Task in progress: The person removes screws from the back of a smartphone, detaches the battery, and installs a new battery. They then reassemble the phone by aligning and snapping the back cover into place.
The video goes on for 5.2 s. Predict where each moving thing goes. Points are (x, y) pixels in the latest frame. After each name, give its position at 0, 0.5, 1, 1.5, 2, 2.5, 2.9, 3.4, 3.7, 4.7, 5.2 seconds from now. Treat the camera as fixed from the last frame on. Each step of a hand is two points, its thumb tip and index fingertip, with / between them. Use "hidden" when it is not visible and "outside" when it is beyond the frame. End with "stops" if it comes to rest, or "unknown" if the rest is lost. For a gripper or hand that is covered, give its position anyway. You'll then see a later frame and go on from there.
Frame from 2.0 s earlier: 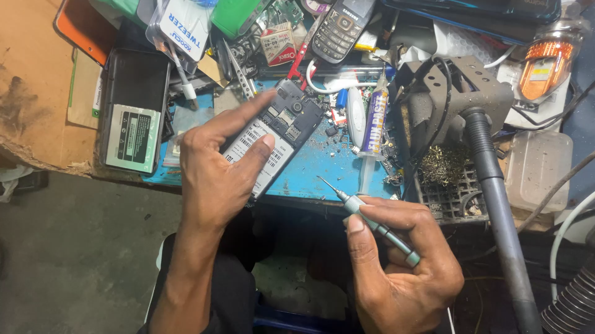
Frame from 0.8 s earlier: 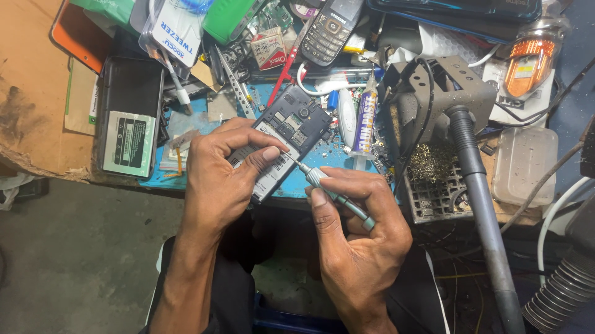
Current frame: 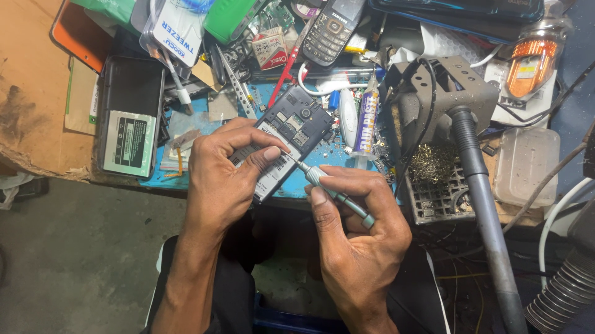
silver precision screwdriver: (329, 188) (329, 188) (329, 187) (330, 185) (333, 185) (332, 185) (335, 185) (333, 188) (333, 188) (334, 187) (353, 194)
left hand: (283, 151)/(282, 145) (283, 151)/(283, 145) (283, 150)/(282, 145) (285, 151)/(287, 144) (287, 154)/(286, 144) (287, 152)/(282, 143) (286, 153)/(281, 144) (288, 158)/(282, 146) (287, 158)/(283, 148) (289, 160)/(286, 147) (288, 153)/(252, 104)
right hand: (317, 191)/(322, 184) (317, 189)/(321, 183) (314, 189)/(321, 182) (318, 189)/(325, 182) (321, 187)/(328, 181) (321, 187)/(327, 183) (325, 189)/(330, 182) (323, 191)/(328, 184) (323, 191)/(328, 184) (326, 189)/(331, 185) (344, 197)/(351, 188)

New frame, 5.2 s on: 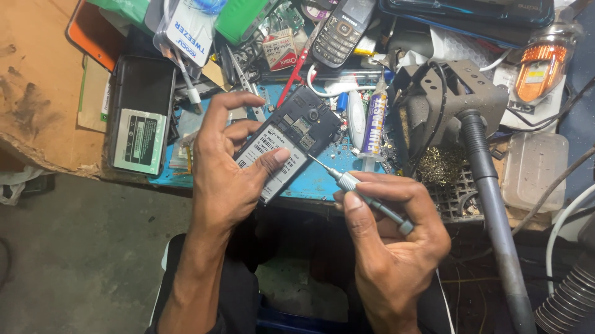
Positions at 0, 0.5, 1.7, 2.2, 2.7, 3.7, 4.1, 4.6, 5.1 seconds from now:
black smartphone with exposed back: (284, 147) (269, 135) (263, 152) (263, 154) (261, 163) stops
silver precision screwdriver: (361, 193) (373, 193) (367, 183) (367, 183) (364, 193) stops
left hand: (297, 151)/(262, 103) (271, 138)/(257, 106) (266, 148)/(260, 119) (268, 150)/(262, 120) (266, 152)/(266, 126) (272, 152)/(269, 122) stops
right hand: (352, 196)/(359, 187) (368, 201)/(377, 189) (354, 181)/(360, 175) (354, 183)/(361, 175) (351, 190)/(359, 179) (346, 174)/(357, 167) (348, 180)/(363, 175) (351, 197)/(362, 184) (350, 196)/(356, 181)

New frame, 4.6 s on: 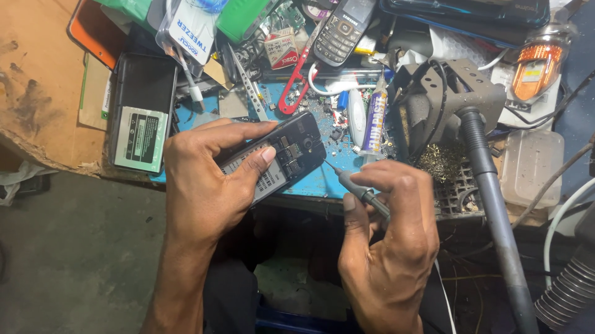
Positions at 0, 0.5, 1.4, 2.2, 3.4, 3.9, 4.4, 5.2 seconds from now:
silver precision screwdriver: (363, 194) (362, 192) (362, 196) (360, 198) (355, 197) (359, 203) (353, 201) (353, 200)
right hand: (352, 196)/(362, 183) (351, 195)/(358, 180) (350, 195)/(360, 187) (346, 200)/(354, 188) (342, 200)/(358, 186) (347, 201)/(368, 201) (336, 204)/(361, 191) (335, 197)/(346, 187)

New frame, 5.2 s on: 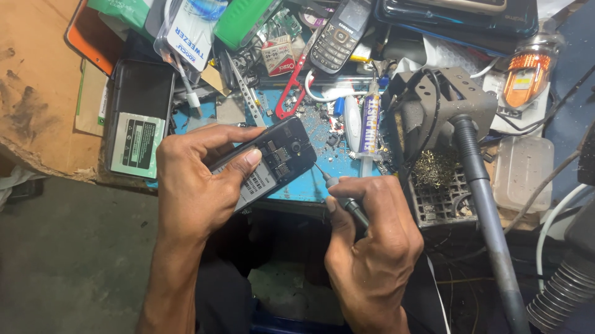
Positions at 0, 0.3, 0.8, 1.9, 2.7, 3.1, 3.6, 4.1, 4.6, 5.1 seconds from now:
black smartphone with exposed back: (258, 167) (258, 167) (255, 168) (256, 168) (259, 166) (260, 164) (258, 154) (259, 150) (265, 147) (265, 147)
silver precision screwdriver: (348, 201) (348, 199) (353, 198) (349, 197) (351, 197) (354, 195) (368, 204) (346, 247) (391, 230) (390, 228)
left hand: (259, 154)/(260, 127) (259, 155)/(259, 127) (256, 152)/(257, 127) (257, 152)/(256, 129) (262, 157)/(261, 128) (265, 155)/(263, 126) (261, 139)/(253, 112) (261, 138)/(246, 113) (293, 149)/(289, 134) (340, 181)/(335, 173)
right hand: (330, 198)/(341, 188) (329, 190)/(339, 188) (340, 197)/(351, 186) (337, 198)/(345, 191) (333, 196)/(338, 185) (338, 189)/(348, 186) (359, 199)/(367, 193) (337, 243)/(340, 239) (381, 229)/(392, 227) (381, 231)/(392, 225)

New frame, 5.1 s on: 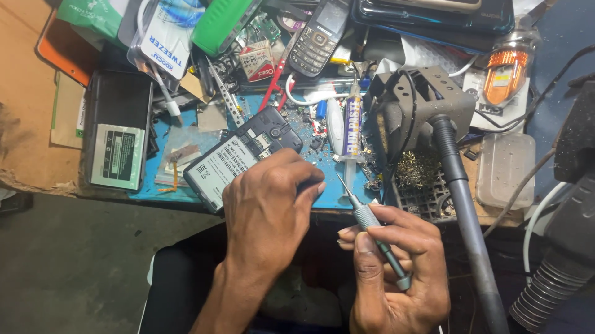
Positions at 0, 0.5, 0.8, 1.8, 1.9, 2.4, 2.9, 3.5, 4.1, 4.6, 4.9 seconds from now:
silver precision screwdriver: (373, 230) (368, 228) (363, 221) (297, 157) (295, 156) (292, 159) (289, 160) (293, 159) stops
left hand: (324, 185)/(318, 177) (310, 183)/(315, 182) (297, 152)/(292, 150) (235, 119)/(219, 98) (235, 121)/(219, 99) (234, 123)/(219, 104) (235, 122)/(219, 105) (232, 121)/(213, 102) (238, 122)/(213, 98) stops
right hand: (365, 234)/(375, 227) (359, 233)/(371, 227) (353, 223)/(368, 213) (302, 166)/(296, 149) (299, 167)/(296, 151) (294, 172)/(288, 156) (287, 170)/(283, 154) (291, 166)/(285, 151) (292, 171)/(288, 156) stops

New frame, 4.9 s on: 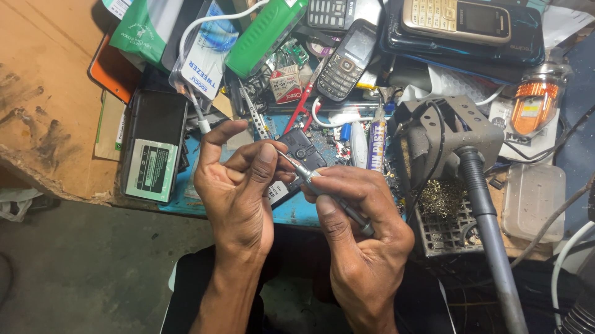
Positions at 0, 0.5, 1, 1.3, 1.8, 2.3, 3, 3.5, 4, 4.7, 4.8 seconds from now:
black smartphone with exposed back: (278, 174) (278, 174) (278, 174) (268, 177) (262, 177) (243, 173) (253, 143) (224, 145) stops
silver precision screwdriver: (324, 190) (324, 190) (344, 183) (355, 184) (352, 183) (358, 180) (365, 180) (345, 197) (338, 198) stops
left hand: (270, 150)/(245, 124) (272, 150)/(245, 121) (251, 141)/(237, 114) (258, 156)/(245, 143) (269, 208)/(231, 159) (229, 160)/(210, 148) (266, 154)/(251, 131) (225, 148)/(195, 124) (229, 149)/(204, 127) stops
right hand: (321, 199)/(316, 184) (320, 199)/(314, 184) (342, 190)/(338, 175) (354, 190)/(351, 175) (350, 191)/(348, 173) (357, 187)/(356, 170) (358, 187)/(367, 168) (335, 202)/(332, 182) (329, 202)/(326, 183) stops

